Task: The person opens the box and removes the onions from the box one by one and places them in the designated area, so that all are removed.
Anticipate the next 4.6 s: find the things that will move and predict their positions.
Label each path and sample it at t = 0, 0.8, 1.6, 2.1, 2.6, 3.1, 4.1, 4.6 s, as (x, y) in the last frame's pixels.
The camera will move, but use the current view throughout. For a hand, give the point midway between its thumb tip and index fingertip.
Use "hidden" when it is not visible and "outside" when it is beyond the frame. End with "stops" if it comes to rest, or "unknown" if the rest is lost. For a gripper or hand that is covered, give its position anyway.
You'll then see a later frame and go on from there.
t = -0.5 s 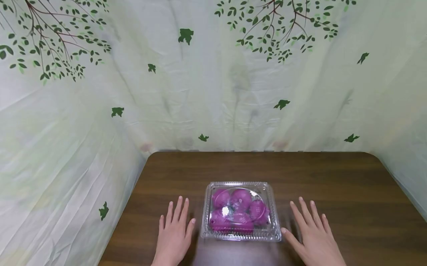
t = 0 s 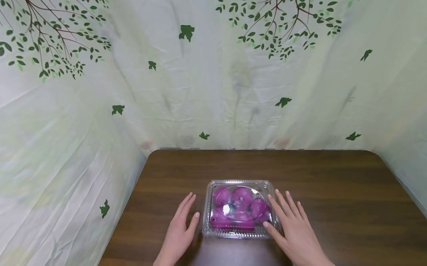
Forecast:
left hand: (191, 204) (195, 218) (197, 222) (197, 224) (198, 223) (198, 222) stops
right hand: (259, 209) (224, 219) (199, 224) (199, 232) (199, 230) (198, 228) (229, 221) (242, 220)

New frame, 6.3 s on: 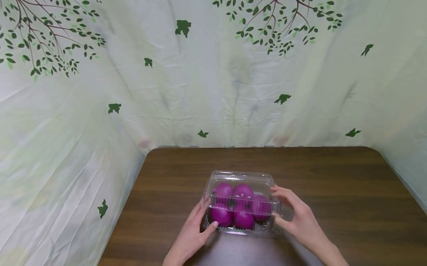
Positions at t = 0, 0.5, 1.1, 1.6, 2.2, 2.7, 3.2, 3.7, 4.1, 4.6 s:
clear plastic hinged box lid: (241, 188) (241, 180) (239, 164) stops
right hand: (267, 205) (269, 188) (267, 166) (265, 168) (263, 174) (266, 177) (267, 184) (256, 199) (255, 207) (252, 208)

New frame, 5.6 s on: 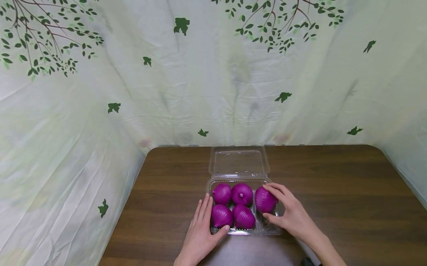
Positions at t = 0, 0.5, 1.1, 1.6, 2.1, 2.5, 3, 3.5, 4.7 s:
purple onion: (266, 199) (269, 198) (279, 194) (288, 191) (293, 189) (295, 187) stops
right hand: (256, 201) (262, 200) (272, 194) (280, 192) (284, 188) (286, 185) (288, 185) (291, 187) (249, 209)

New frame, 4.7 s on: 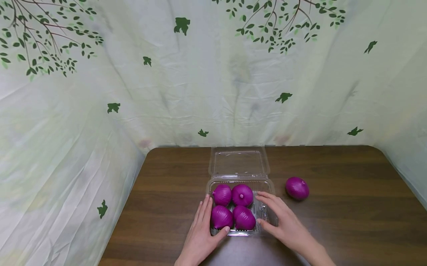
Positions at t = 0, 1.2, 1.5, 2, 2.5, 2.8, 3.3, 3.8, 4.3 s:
purple onion: (244, 217) (245, 217) (247, 214) (252, 209) (257, 207) (259, 207) (265, 206) (270, 205) (279, 204)
right hand: (250, 209) (233, 217) (236, 213) (245, 209) (248, 204) (250, 206) (256, 203) (262, 205) (269, 202)

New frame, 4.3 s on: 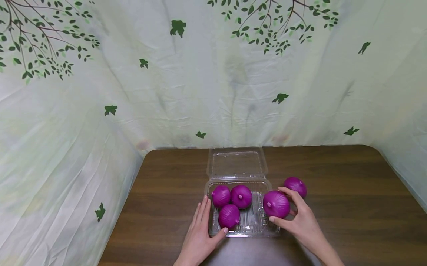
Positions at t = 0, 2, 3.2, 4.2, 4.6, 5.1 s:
purple onion: (276, 205) (321, 187) (318, 187) stops
right hand: (267, 203) (314, 185) (314, 187) (301, 189) (281, 192) (256, 196)

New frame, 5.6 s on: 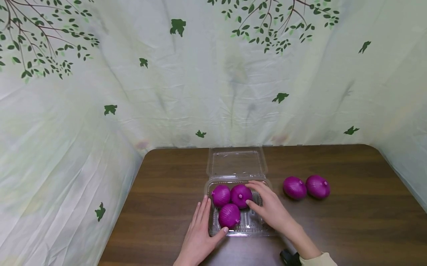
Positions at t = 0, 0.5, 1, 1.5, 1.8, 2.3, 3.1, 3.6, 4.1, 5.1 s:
purple onion: (242, 196) (240, 198) (241, 199) (244, 196) (248, 199) (255, 200) (284, 198) (299, 198) (320, 194) (349, 183)
right hand: (240, 193) (231, 195) (228, 198) (232, 198) (236, 201) (246, 202) (277, 198) (293, 195) (314, 188) (343, 178)

